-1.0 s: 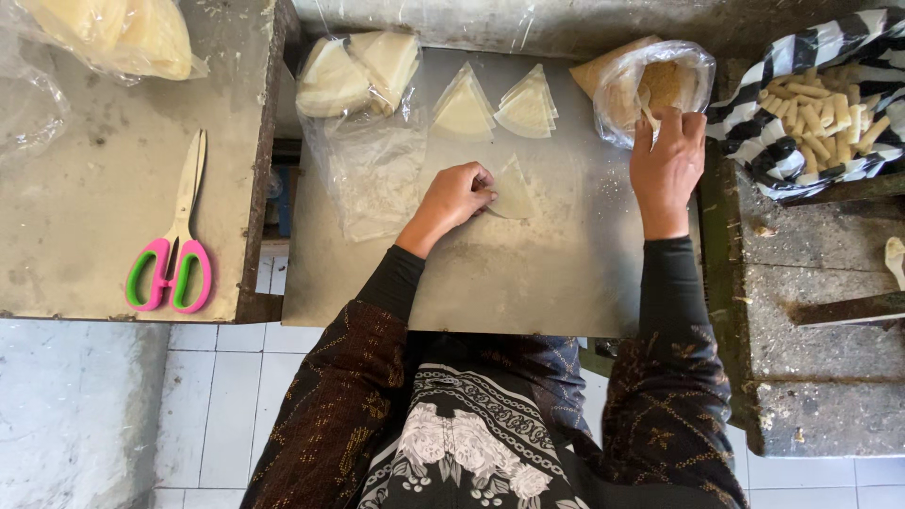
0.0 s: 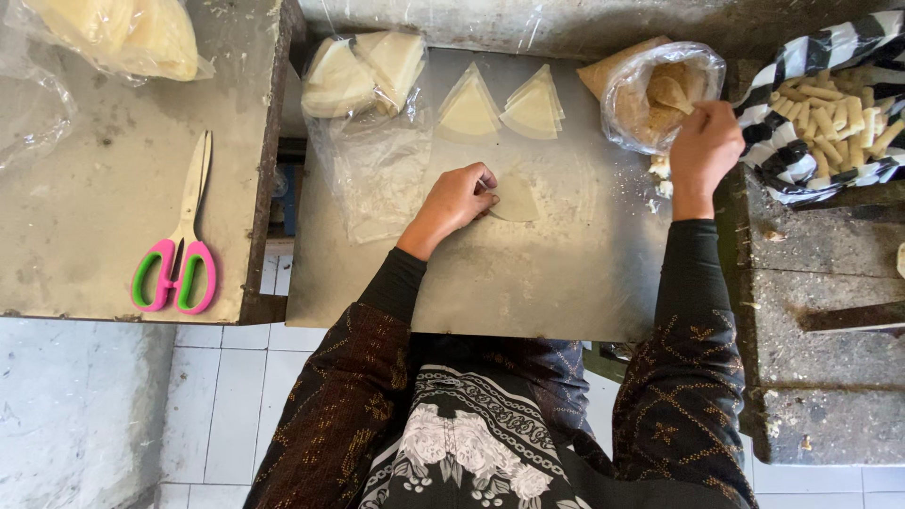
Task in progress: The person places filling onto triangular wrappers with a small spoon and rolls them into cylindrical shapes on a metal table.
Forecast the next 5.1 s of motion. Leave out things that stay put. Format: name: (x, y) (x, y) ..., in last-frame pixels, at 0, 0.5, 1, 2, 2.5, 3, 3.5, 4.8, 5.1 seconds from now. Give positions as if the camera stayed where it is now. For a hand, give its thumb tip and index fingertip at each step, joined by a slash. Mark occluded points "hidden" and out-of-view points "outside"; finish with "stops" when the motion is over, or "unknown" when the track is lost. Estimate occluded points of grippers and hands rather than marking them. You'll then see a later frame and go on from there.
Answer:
small plastic spoon: (674, 96) (655, 131) (529, 201) (524, 196) (691, 107) (651, 105) stops
left hand: (496, 198)/(489, 187) (492, 197)/(485, 188) (486, 195)/(482, 186) (484, 195)/(482, 185) (488, 198)/(485, 187) (491, 186)/(491, 186) (494, 199)/(490, 188) (499, 219)/(497, 199) (499, 208)/(497, 198)
right hand: (708, 107)/(700, 105) (683, 153)/(677, 147) (562, 205)/(556, 198) (562, 207)/(553, 202) (722, 131)/(720, 122) (549, 221)/(545, 202) (533, 210)/(528, 204) (519, 214)/(514, 207) (508, 222)/(513, 203)

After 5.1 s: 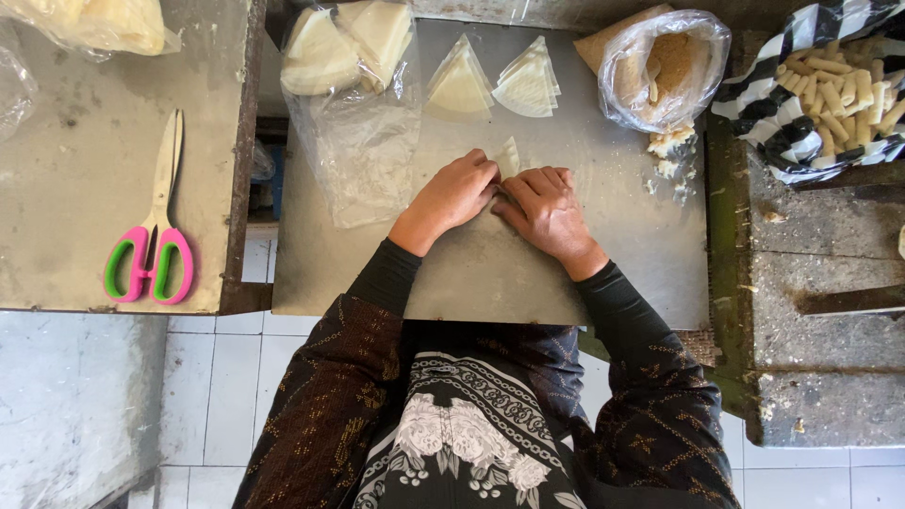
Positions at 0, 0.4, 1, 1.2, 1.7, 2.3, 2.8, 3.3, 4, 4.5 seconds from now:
thin triangular pastry wrapper: (505, 173) (505, 183) (500, 183) (502, 179) (502, 174) (501, 171) (502, 169) (497, 161) (495, 146) hidden
left hand: (493, 192)/(491, 182) (495, 197)/(492, 186) (493, 184)/(490, 172) (493, 196)/(488, 185) (496, 185)/(489, 174) (494, 174)/(487, 167) (495, 170)/(489, 163) (490, 158)/(486, 153) (483, 154)/(483, 141) (461, 139)/(460, 129)
right hand: (502, 207)/(507, 187) (514, 195)/(511, 187) (504, 203)/(508, 192) (504, 194)/(508, 187) (505, 187)/(509, 182) (504, 179)/(507, 175) (508, 172)/(509, 170) (503, 183)/(509, 154) (506, 150)/(507, 139) (873, 67)/(848, 71)

